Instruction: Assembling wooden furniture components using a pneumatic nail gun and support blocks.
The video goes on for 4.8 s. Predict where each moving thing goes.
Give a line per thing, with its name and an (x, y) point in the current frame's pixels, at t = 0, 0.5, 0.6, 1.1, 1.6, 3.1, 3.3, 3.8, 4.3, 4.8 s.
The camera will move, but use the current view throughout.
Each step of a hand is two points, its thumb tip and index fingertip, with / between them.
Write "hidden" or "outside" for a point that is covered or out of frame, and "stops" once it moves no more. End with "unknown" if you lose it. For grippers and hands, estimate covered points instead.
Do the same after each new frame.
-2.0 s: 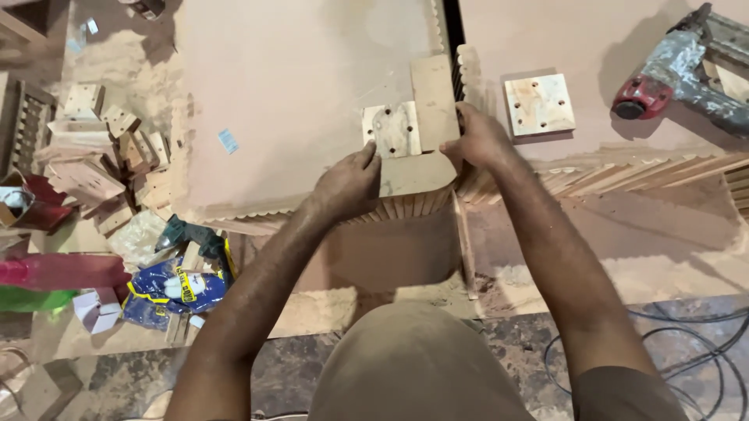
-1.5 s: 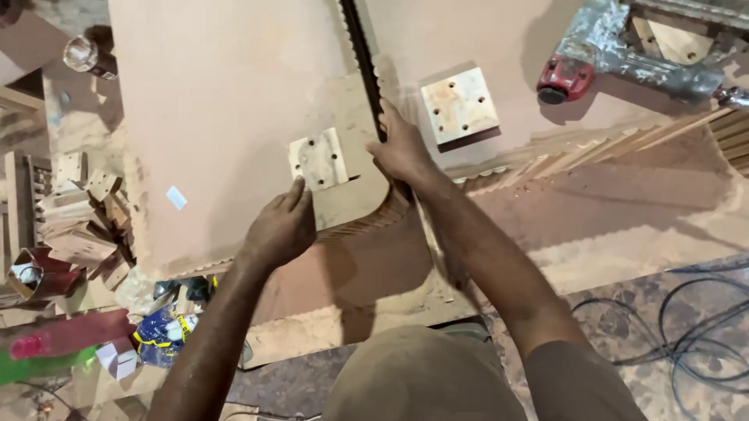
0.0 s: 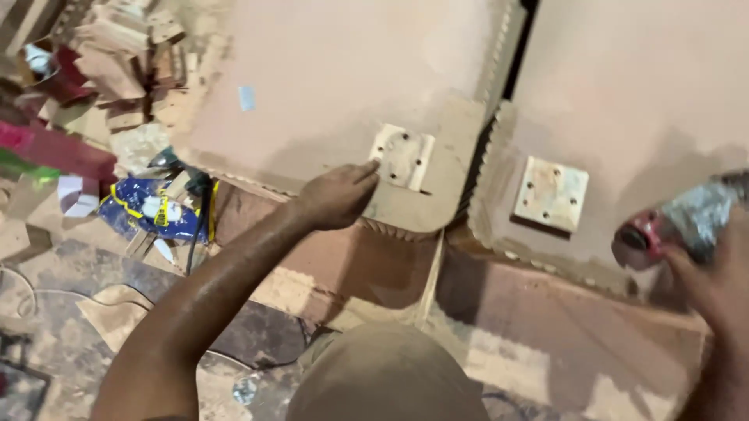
L-shaped wooden corner template: (438, 199) (428, 188) (429, 192) (429, 190) (416, 197) (421, 201) (418, 203) (418, 203) (413, 206) (410, 210)
red and grey pneumatic nail gun: (700, 220) (690, 185) (699, 181) (638, 145) (472, 117) (480, 111) (483, 115) (470, 117) (454, 103) (466, 145)
left hand: (365, 191)/(375, 170) (351, 201)/(367, 169) (352, 202)/(369, 170) (353, 202)/(370, 170) (352, 199)/(370, 167) (363, 202)/(377, 171) (363, 204)/(377, 173) (362, 206)/(377, 172) (357, 206)/(370, 189) (371, 221)/(366, 161)
right hand: (657, 239)/(696, 218) (662, 235)/(704, 190) (673, 225)/(698, 191) (625, 192)/(633, 174) (463, 161)/(461, 115) (467, 151)/(465, 89) (467, 158)/(475, 104) (461, 159)/(457, 105) (441, 147)/(438, 96) (455, 188)/(451, 137)

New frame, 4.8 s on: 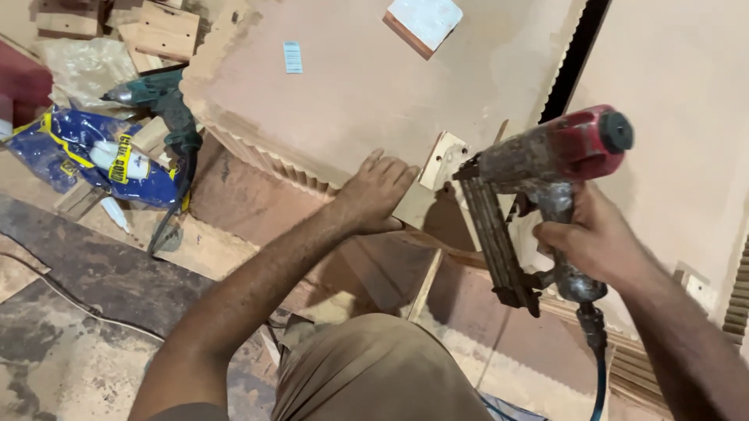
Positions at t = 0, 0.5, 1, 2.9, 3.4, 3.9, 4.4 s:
L-shaped wooden corner template: (451, 229) (455, 230) (469, 236) (534, 221) (442, 208) (299, 223) (270, 168)
red and grey pneumatic nail gun: (543, 185) (546, 197) (562, 196) (629, 240) (619, 235) stops
left hand: (403, 230)/(414, 166) (404, 231)/(412, 168) (408, 234)/(411, 169) (439, 307)/(422, 233) (410, 333)/(418, 249) (326, 293)/(338, 276) (288, 271)/(299, 252)
right hand: (537, 231)/(538, 175) (540, 243)/(544, 186) (558, 244)/(562, 200) (612, 253)/(616, 245) (398, 322)/(427, 223) (328, 303)/(336, 225) (304, 233)/(298, 169)

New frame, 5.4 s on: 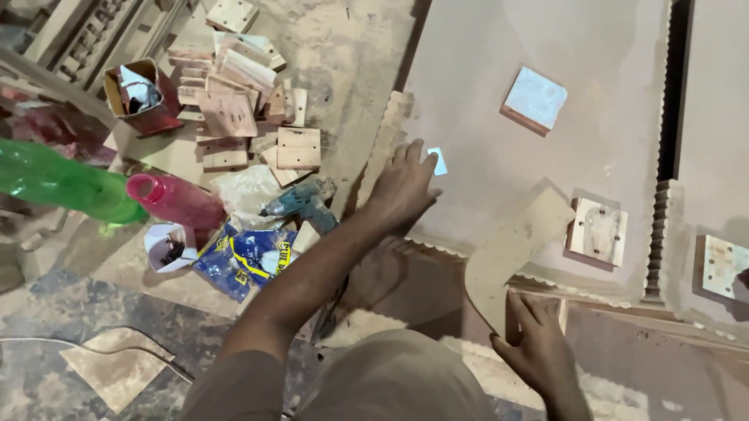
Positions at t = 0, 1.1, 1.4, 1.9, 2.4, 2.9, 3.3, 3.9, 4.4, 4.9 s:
L-shaped wooden corner template: (491, 267) (511, 276) (513, 269) (473, 241) (380, 206) (384, 191) (380, 192) stops
small light-blue strip of nails: (438, 161) (466, 169) (461, 158) (265, 177) (255, 180) stops
left hand: (440, 194)/(436, 157) (455, 161)/(458, 140) (459, 164)/(451, 147) (265, 178)/(267, 173) (353, 174)/(341, 153) (376, 148)/(370, 123) (374, 146)/(365, 121) (369, 146)/(366, 121) (367, 146)/(364, 119) (380, 130)/(364, 97)
right hand: (490, 338)/(510, 286) (507, 340)/(533, 292) (511, 337)/(536, 290) (493, 309)/(499, 261) (419, 249)/(412, 204) (453, 250)/(461, 209) (456, 250)/(458, 213) (459, 258)/(464, 222) (465, 258)/(463, 225) (460, 259)/(461, 229)

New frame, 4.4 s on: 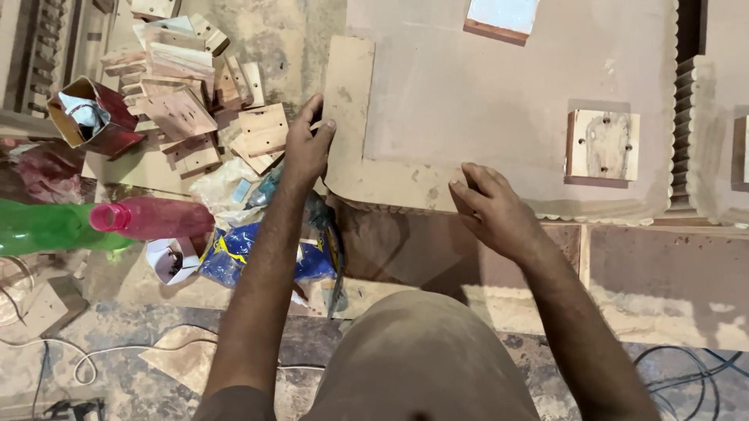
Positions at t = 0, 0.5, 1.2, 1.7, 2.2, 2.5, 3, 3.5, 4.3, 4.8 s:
L-shaped wooden corner template: (350, 171) (354, 172) (374, 164) (373, 171) (368, 169) (366, 171) (357, 174) (349, 166) (351, 162) (351, 160)
square wooden block with four holes and one glue-coated face: (501, 16) (501, 16) (501, 16) (501, 16) (501, 16) (501, 16) (501, 16) outside (383, 111) (379, 109)
left hand: (332, 123)/(321, 95) (342, 100)/(317, 68) (382, 107)/(320, 61) (379, 108)/(331, 74) (383, 109)/(331, 62) (378, 94)/(326, 63) (349, 81)/(335, 58) (331, 69)/(316, 43) (336, 67)/(321, 40) (342, 61)/(322, 35)
right hand: (466, 217)/(454, 183) (461, 220)/(454, 187) (474, 211)/(466, 176) (474, 210)/(463, 178) (479, 210)/(465, 175) (476, 209)/(463, 172) (524, 42)/outside (486, 10)/outside (378, 93)/(411, 73) (373, 105)/(402, 83)

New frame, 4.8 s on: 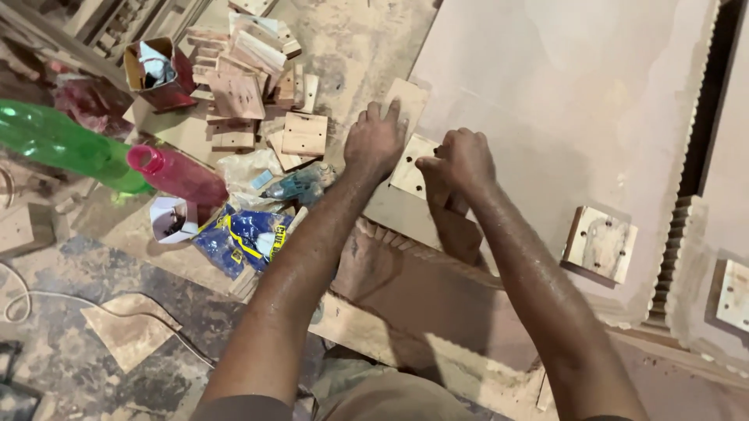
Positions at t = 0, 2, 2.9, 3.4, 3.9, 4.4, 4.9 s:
L-shaped wooden corner template: (384, 201) (394, 197) (407, 201) (400, 197) (404, 192) stops
red and grey pneumatic nail gun: hidden outside (508, 138) (461, 123) (441, 131) (445, 149) (467, 165)
left hand: (406, 123)/(397, 99) (428, 137)/(405, 98) (429, 135)/(405, 98) (415, 120)/(403, 100) (407, 115)/(410, 95) (408, 111)/(411, 89) (402, 108)/(404, 86)
right hand: (419, 165)/(447, 155) outside (544, 179)/(539, 164) (509, 165)/(506, 134) (501, 173)/(496, 151) (507, 195)/(504, 178) (529, 209)/(520, 192)

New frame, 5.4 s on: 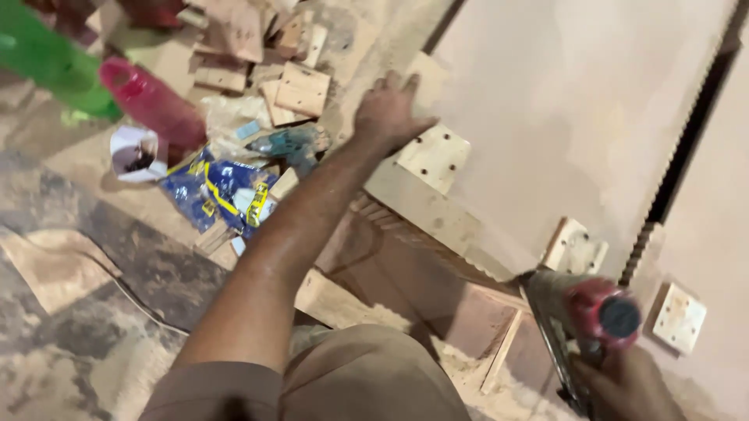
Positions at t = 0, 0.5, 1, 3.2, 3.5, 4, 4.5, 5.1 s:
L-shaped wooden corner template: (387, 181) (360, 165) (320, 205) outside stops
red and grey pneumatic nail gun: (585, 318) (577, 413) (545, 416) outside stops
small white box of screws: (138, 154) (138, 154) (138, 154) (138, 154) (138, 154) (138, 154) (215, 212) (222, 212)
left hand: (435, 123)/(416, 76) (408, 105)/(386, 54) (316, 104)/(318, 102) outside outside (314, 365)/(323, 331) (218, 251)/(206, 229) (224, 241)/(218, 232)
right hand: (568, 362)/(577, 322) (505, 400)/(510, 370) (460, 383)/(495, 363) (462, 350)/(458, 336) (477, 312)/(478, 306) (559, 264)/(563, 265) (568, 240)/(565, 235) (549, 241)/(551, 233)

